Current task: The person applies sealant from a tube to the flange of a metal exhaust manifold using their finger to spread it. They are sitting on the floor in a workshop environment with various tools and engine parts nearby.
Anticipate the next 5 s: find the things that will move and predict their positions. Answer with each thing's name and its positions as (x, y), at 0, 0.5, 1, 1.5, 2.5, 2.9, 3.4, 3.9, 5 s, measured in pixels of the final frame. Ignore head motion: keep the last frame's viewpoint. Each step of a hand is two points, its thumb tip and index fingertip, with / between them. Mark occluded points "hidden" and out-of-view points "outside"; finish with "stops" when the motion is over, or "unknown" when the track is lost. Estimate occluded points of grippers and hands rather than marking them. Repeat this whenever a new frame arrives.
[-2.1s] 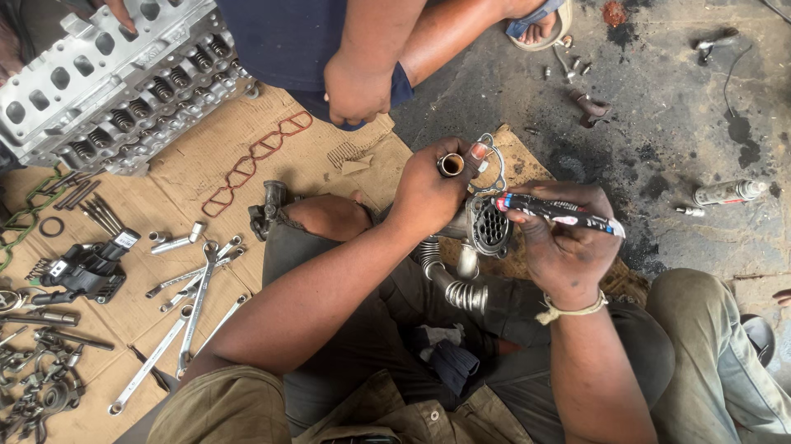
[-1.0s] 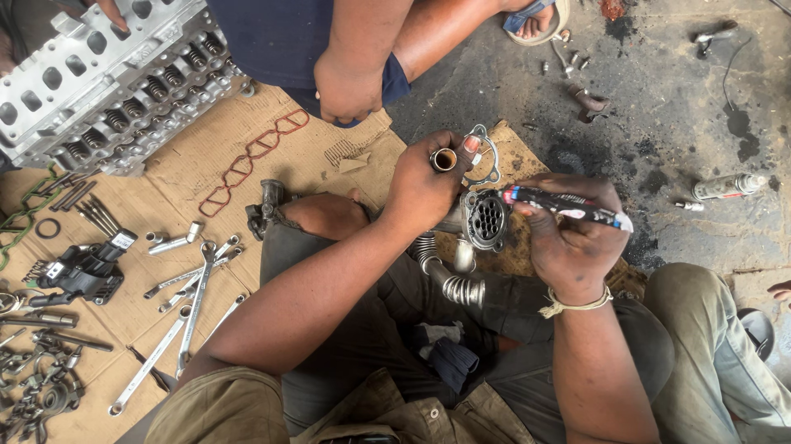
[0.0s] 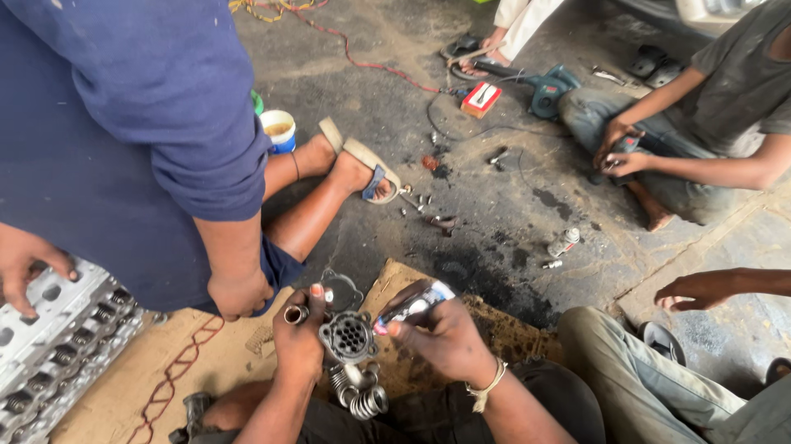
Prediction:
metal exhaust manifold with gasket: (345, 338) (364, 323) (362, 319) (362, 317) (362, 320) (360, 323) (360, 325) (356, 328) (348, 323)
sealant tube: (414, 307) (412, 342) (412, 333) (419, 326) (424, 313) (423, 308) (442, 305) (408, 335) (388, 381)
left hand: (318, 288)/(329, 298) (329, 276)/(336, 292) (324, 269)/(333, 281) (322, 269)/(329, 278) (320, 274)/(329, 282) (319, 274)/(330, 284) (320, 276)/(333, 290) (317, 276)/(333, 287) (305, 276)/(308, 280)
right hand: (391, 329)/(393, 312) (392, 354)/(397, 331) (390, 335)/(397, 319) (395, 328)/(406, 313) (396, 316)/(410, 305) (398, 311)/(411, 297) (430, 301)/(431, 293) (416, 354)/(372, 311) (404, 404)/(360, 338)

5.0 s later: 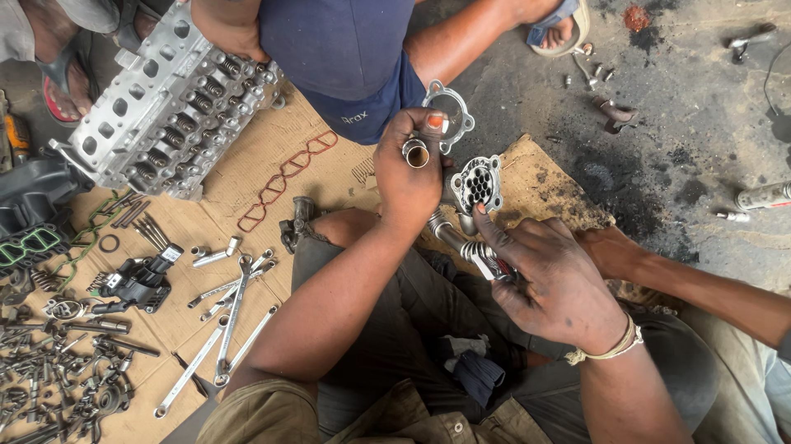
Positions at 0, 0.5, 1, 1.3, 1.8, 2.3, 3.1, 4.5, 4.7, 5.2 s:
metal exhaust manifold with gasket: (470, 189) (476, 190) (471, 195) (473, 199) (467, 249) (480, 218) (482, 225) (476, 220) (473, 217) (469, 207)
sealant tube: (493, 265) (485, 267) (494, 250) (538, 257) (513, 265) (534, 265) (525, 247) (551, 243) (527, 241) (538, 243)
left hand: (442, 115)/(440, 122) (458, 125)/(454, 123) (461, 126)/(455, 127) (460, 132)/(453, 131) (479, 187)/(491, 165) (486, 149)/(477, 156) (486, 158)/(480, 162) (476, 146)/(469, 169) (474, 142)/(468, 168) (464, 137)/(469, 160)
right hand: (499, 293)/(480, 210) (499, 290)/(480, 209) (498, 274)/(488, 187) (526, 270)/(507, 216) (525, 296)/(487, 241) (527, 282)/(500, 224) (496, 301)/(499, 200) (521, 296)/(519, 204) (505, 290)/(505, 197) (515, 291)/(516, 203)

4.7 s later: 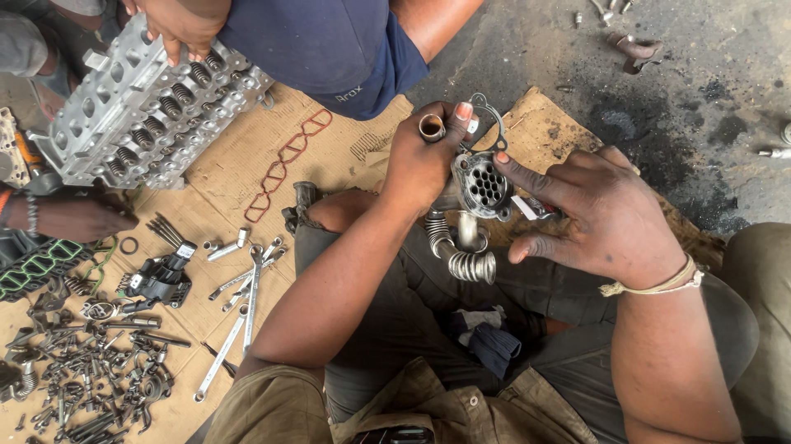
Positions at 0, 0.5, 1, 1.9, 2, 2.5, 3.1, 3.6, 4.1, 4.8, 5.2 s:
metal exhaust manifold with gasket: (477, 187) (472, 177) (472, 184) (472, 183) (470, 178) (470, 172) (470, 170) (469, 173) (474, 188) (473, 190) (463, 197)
sealant tube: (533, 207) (545, 208) (548, 212) (543, 218) (541, 220) (543, 252) (534, 242) (545, 243) (520, 257) (506, 205) (517, 209)
left hand: (469, 106)/(468, 136) (458, 102)/(468, 126) (465, 104)/(469, 132) (455, 102)/(464, 121) (451, 98)/(460, 119) (441, 93)/(449, 112) (443, 94)/(449, 112) (446, 97)/(453, 119) (458, 116)/(459, 138) (475, 126)/(460, 151) (465, 125)/(469, 134)
right hand: (513, 261)/(505, 163) (524, 261)/(518, 167) (525, 266)/(515, 170) (521, 276)/(510, 173) (518, 277)/(508, 173) (527, 322)/(495, 202) (513, 295)/(497, 202) (519, 299)/(508, 202) (510, 315)/(484, 224) (491, 251)/(482, 156) (500, 259)/(489, 169)

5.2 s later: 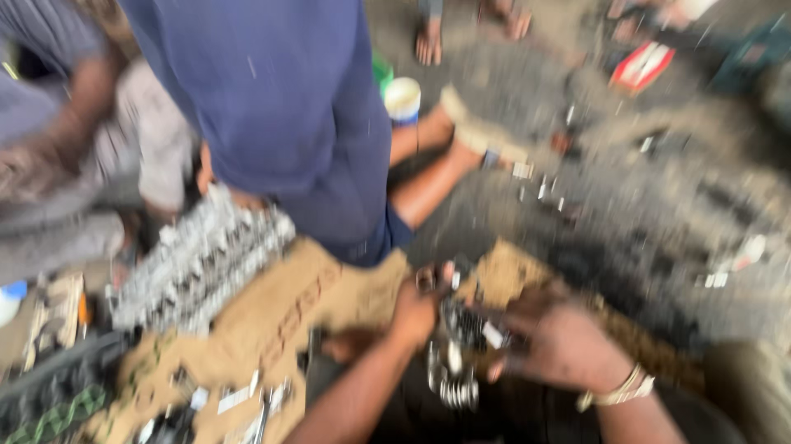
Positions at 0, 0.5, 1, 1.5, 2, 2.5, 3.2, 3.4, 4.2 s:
metal exhaust manifold with gasket: (461, 328) (460, 319) (458, 326) (454, 325) (452, 328) (464, 325) (460, 310) (461, 307) (466, 305)
sealant tube: (497, 334) (506, 326) (490, 331) (505, 328) (500, 333) (515, 328) (525, 320) (527, 315) (540, 299)
left hand: (452, 269)/(458, 276) (449, 259)/(455, 276) (455, 263)/(461, 278) (448, 265)/(454, 277) (445, 270)/(451, 279) (455, 264)/(458, 272) (447, 253)/(454, 266) stops
right hand: (493, 382)/(469, 304) (498, 374)/(477, 291) (489, 379)/(466, 294) (498, 376)/(476, 294) (502, 380)/(478, 297) (509, 378)/(479, 294) (511, 371)/(491, 292) (512, 350)/(497, 290) (532, 303)/(531, 287)

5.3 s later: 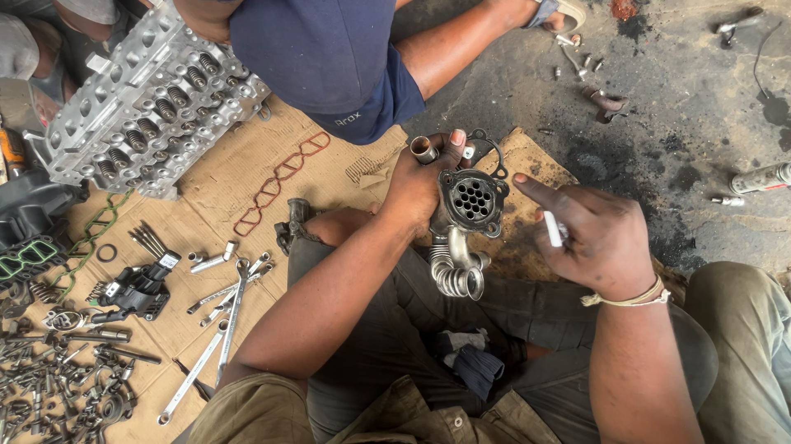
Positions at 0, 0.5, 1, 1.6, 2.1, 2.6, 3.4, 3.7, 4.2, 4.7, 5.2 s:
metal exhaust manifold with gasket: (467, 203) (467, 206) (469, 210) (465, 200) (460, 195) (460, 194) (458, 196) (456, 197) (457, 200) (453, 194) (451, 195)
sealant tube: (555, 228) (550, 232) (547, 228) (547, 251) (533, 267) (528, 265) (557, 266) (545, 257) (554, 263) (525, 261) (537, 261)
left hand: (459, 132)/(470, 153) (462, 134)/(473, 157) (466, 138)/(475, 161) (451, 126)/(464, 149) (439, 118)/(449, 135) (435, 117)/(442, 134) (437, 121)/(446, 137) (439, 122)/(449, 141) (436, 126)/(448, 142) stops
right hand: (541, 223)/(519, 180) (532, 226)/(512, 186) (534, 225)/(511, 191) (530, 246)/(504, 211) (522, 258)/(490, 217) (522, 258)/(487, 217) (523, 246)/(508, 216) (523, 247)/(500, 213) (520, 253)/(502, 211) (518, 261)/(486, 219) (533, 259)/(496, 215)

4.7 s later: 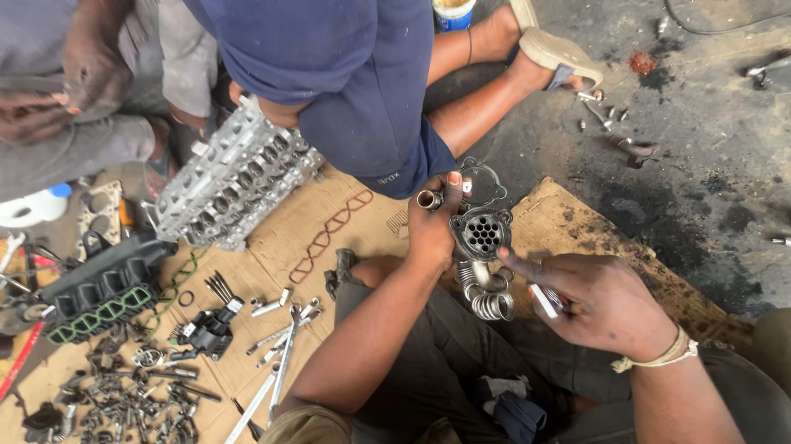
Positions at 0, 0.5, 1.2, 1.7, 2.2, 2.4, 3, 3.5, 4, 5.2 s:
metal exhaust manifold with gasket: (478, 237) (476, 238) (498, 270) (497, 264) (496, 274) (496, 273) (500, 274) (496, 276) (496, 274) (494, 264)
sealant tube: (548, 300) (558, 300) (552, 299) (541, 316) (548, 299) (543, 294) (570, 277) (560, 292) (555, 295) (527, 313)
left hand: (456, 177)/(468, 190) (454, 177)/(464, 189) (490, 199)/(490, 210) (488, 201)/(489, 210) (490, 203)/(491, 212) (490, 204)/(490, 212) (504, 212)/(498, 209) (501, 211)/(496, 207) (500, 208)/(495, 204) (485, 199)/(486, 207)
right hand: (543, 300)/(504, 260) (557, 297)/(512, 257) (555, 298)/(503, 251) (554, 318)/(492, 275) (555, 301)/(502, 254) (556, 298)/(505, 252) (560, 293)/(526, 250) (543, 306)/(511, 269) (537, 308)/(508, 262) (544, 310)/(489, 267)

